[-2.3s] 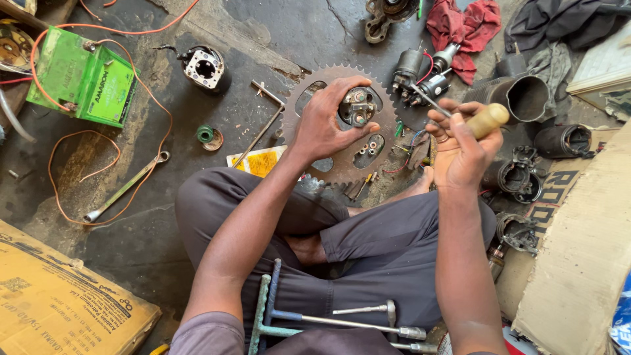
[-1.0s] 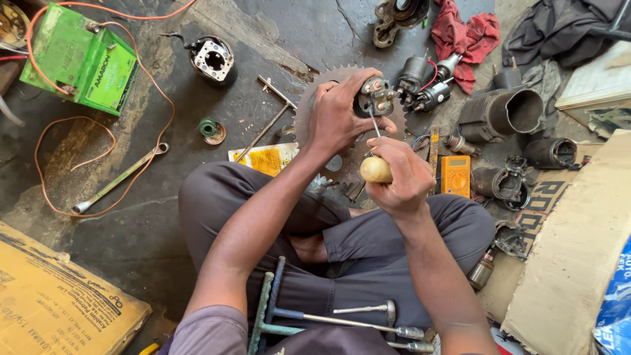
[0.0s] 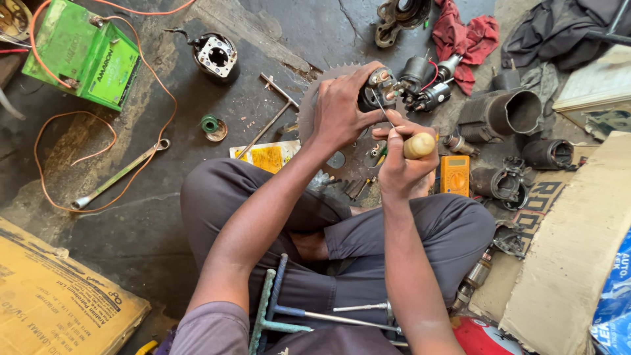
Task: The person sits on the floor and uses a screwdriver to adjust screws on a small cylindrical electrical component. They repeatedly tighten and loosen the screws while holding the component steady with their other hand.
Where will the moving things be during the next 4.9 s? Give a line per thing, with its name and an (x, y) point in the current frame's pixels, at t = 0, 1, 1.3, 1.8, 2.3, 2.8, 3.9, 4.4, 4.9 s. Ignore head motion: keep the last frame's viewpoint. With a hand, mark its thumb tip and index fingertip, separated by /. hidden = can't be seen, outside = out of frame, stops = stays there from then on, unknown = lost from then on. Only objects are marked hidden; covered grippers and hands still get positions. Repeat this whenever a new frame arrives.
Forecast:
screwdriver with pale yellow handle: (413, 143) (370, 146) (378, 145) (413, 143) (425, 138) (431, 131) (444, 137) (383, 156) (398, 159)
left hand: (388, 113)/(378, 63) (390, 114)/(379, 62) (388, 115)/(379, 62) (382, 116)/(380, 63) (385, 119)/(381, 65) (385, 119)/(383, 65) (356, 78)/(349, 83) (379, 121)/(387, 59) (385, 116)/(386, 60)
right hand: (396, 131)/(401, 128) (365, 137)/(376, 132) (371, 134)/(382, 132) (401, 133)/(403, 132) (410, 131)/(413, 127) (413, 127)/(416, 122) (422, 134)/(432, 126) (377, 141)/(387, 139) (388, 146)/(399, 142)

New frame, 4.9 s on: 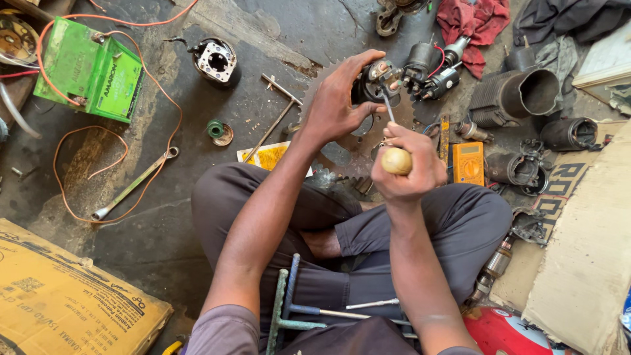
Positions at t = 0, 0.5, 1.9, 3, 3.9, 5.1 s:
screwdriver with pale yellow handle: (395, 156) (397, 145) (417, 145) (359, 152) (424, 169) (453, 157)
left hand: (383, 111)/(378, 53) (384, 110)/(378, 52) (387, 106)/(379, 50) (383, 104)/(378, 49) (366, 88)/(380, 58) (391, 134)/(390, 121)
right hand: (385, 143)/(396, 138) (387, 134)/(396, 131) (404, 127)/(408, 128) (358, 139)/(365, 135) (407, 158)/(412, 157) (428, 153)/(443, 147)

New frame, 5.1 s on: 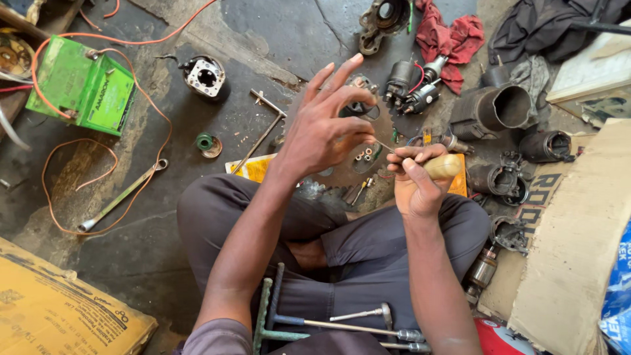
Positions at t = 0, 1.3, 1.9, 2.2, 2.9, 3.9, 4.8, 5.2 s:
screwdriver with pale yellow handle: (432, 166) (433, 164) (393, 149) (375, 152) (339, 170) (350, 162) (378, 166) (345, 168)
left hand: (372, 144)/(369, 132) (367, 121)/(361, 71) (367, 118)/(360, 74) (366, 117)/(358, 75) stops
right hand: (409, 162)/(423, 156) (409, 156)/(424, 150) (385, 137)/(389, 135) (368, 147)/(376, 132) (339, 160)/(344, 158) (340, 159)/(351, 154) (362, 161)/(369, 158) (334, 164)/(351, 159)

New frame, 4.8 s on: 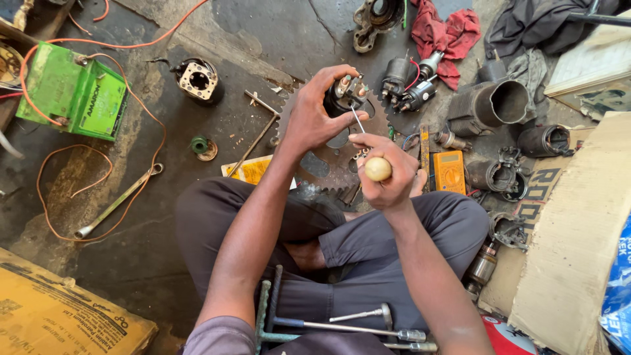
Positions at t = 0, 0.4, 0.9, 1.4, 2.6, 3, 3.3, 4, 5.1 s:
screwdriver with pale yellow handle: (376, 164) (343, 166) (324, 163) (370, 176) (401, 133) (405, 128) (388, 142) (372, 155) (374, 148)
left hand: (365, 116)/(352, 72) (364, 113)/(351, 71) (363, 114)/(352, 70) (358, 127)/(353, 61) (366, 126)/(350, 64) (353, 110)/(348, 68) (360, 109)/(348, 67) (362, 111)/(348, 66) (361, 115)/(349, 66)
right hand: (360, 159)/(367, 156) (331, 162)/(349, 156) (318, 163)/(331, 154) (352, 176)/(361, 173) (390, 125)/(398, 118) (384, 120)/(398, 118) (369, 130)/(382, 128) (368, 138)/(374, 136) (367, 132)/(374, 134)

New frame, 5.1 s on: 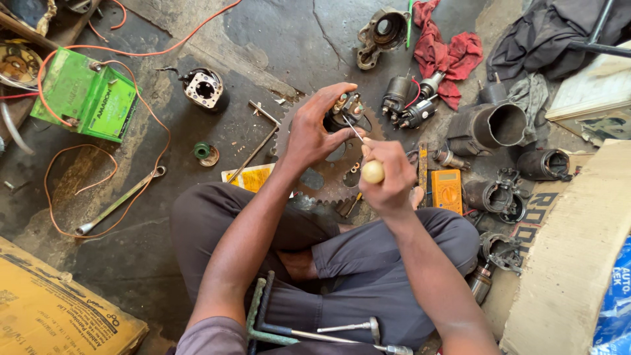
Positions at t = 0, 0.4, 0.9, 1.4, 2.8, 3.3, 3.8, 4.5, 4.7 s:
screwdriver with pale yellow handle: (372, 167) (360, 174) stops
right hand: (366, 150)/(372, 153) (361, 159)/(364, 156) (355, 157)/(361, 158) (356, 159)/(361, 160) (357, 161)/(361, 154) stops

